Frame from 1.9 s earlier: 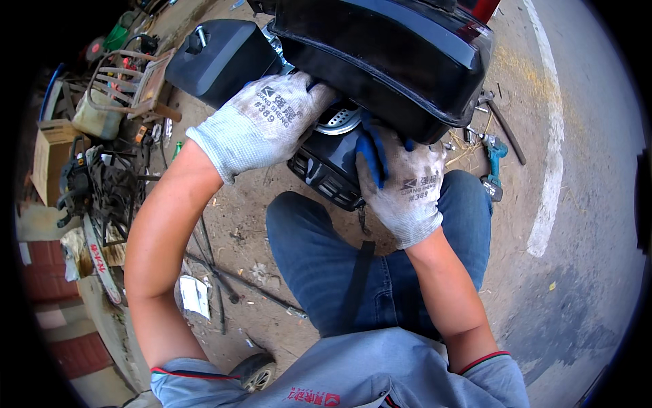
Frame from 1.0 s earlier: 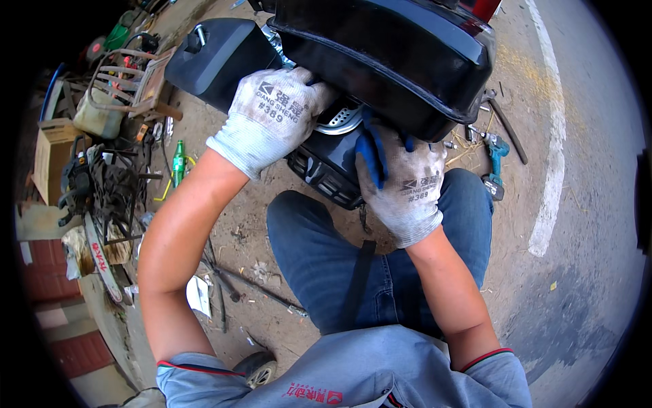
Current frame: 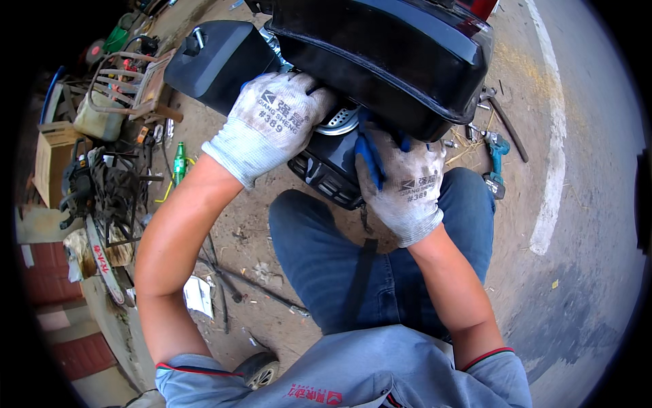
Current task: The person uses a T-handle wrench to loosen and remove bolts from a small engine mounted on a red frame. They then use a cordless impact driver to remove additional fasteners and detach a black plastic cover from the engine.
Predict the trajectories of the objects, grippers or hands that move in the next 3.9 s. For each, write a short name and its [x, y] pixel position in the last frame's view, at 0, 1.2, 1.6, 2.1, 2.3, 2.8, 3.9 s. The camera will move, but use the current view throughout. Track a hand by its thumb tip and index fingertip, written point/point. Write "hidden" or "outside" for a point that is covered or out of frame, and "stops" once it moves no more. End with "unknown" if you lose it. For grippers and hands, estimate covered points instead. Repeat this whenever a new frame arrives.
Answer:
left hand: [309, 120]/[322, 95] [314, 120]/[329, 95] [310, 122]/[334, 100] [309, 120]/[334, 103] [312, 118]/[335, 102] [326, 109]/[334, 98] [283, 140]/[309, 97]
right hand: [365, 158]/[368, 127] [368, 157]/[368, 123] [371, 159]/[363, 119] [372, 159]/[363, 113] [374, 160]/[363, 113] [379, 160]/[366, 111] [373, 155]/[376, 105]

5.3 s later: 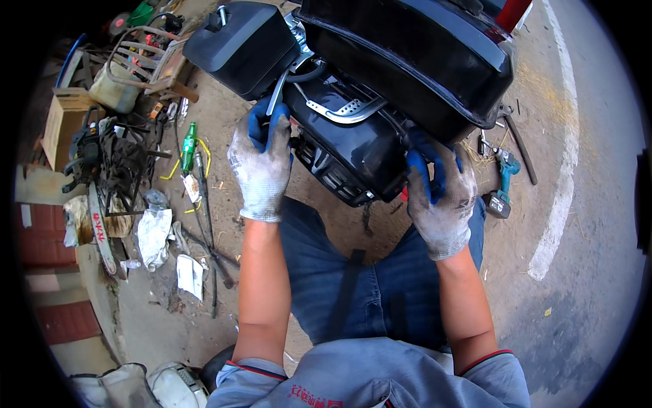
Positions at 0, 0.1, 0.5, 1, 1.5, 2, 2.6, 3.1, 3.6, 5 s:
left hand: [282, 115]/[274, 109] [287, 121]/[274, 109] [316, 146]/[297, 102] [286, 112]/[215, 77] [270, 106]/[202, 68] [251, 101]/[212, 61] [259, 109]/[244, 104] [292, 121]/[272, 113] [293, 115]/[231, 81] [265, 111]/[255, 111]
right hand: [414, 169]/[426, 144] [413, 168]/[427, 143] [413, 167]/[427, 142] [414, 169]/[425, 143] [419, 168]/[425, 144] [419, 169]/[425, 146] [421, 167]/[427, 146] [421, 166]/[427, 145] [428, 172]/[430, 140] [419, 171]/[425, 148]

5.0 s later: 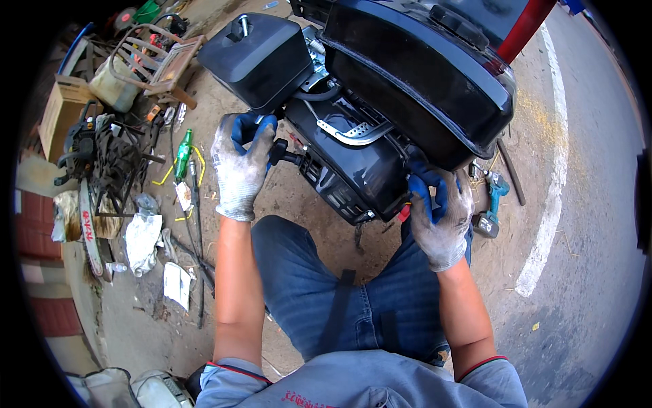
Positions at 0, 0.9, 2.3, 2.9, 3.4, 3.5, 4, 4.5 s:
silver metal throttle lever: [281, 107] [314, 80] stops
left hand: [272, 126]/[262, 125] [327, 128]/[351, 109] [326, 133]/[349, 112] [329, 133]/[351, 114] [321, 128]/[339, 112] [325, 121]/[335, 113] [322, 132]/[346, 112] [314, 125]/[332, 107]
right hand: [417, 193]/[424, 171] [398, 195]/[407, 151] [392, 175]/[391, 135] [389, 178]/[384, 137] [393, 178]/[388, 135] [392, 179]/[389, 137] [390, 179]/[386, 138] [387, 176]/[383, 145]

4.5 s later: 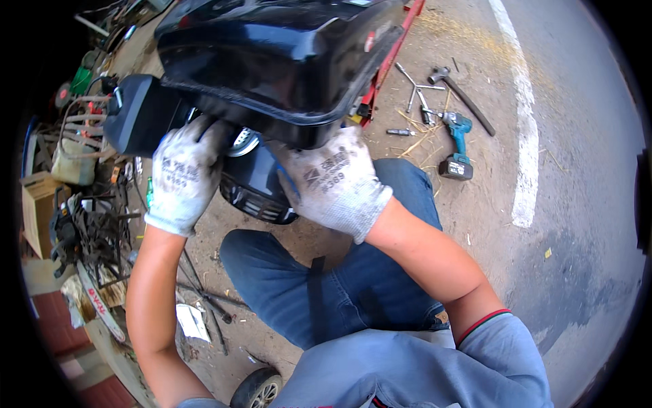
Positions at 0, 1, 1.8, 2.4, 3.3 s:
left hand: [215, 147]/[223, 123] [313, 265]/[306, 238] [275, 168]/[229, 116] [272, 155]/[230, 114] [275, 165]/[235, 124]
right hand: [293, 167]/[279, 138] [317, 162]/[295, 134] [324, 151]/[312, 123] [322, 150]/[306, 120] [457, 217]/[452, 197]

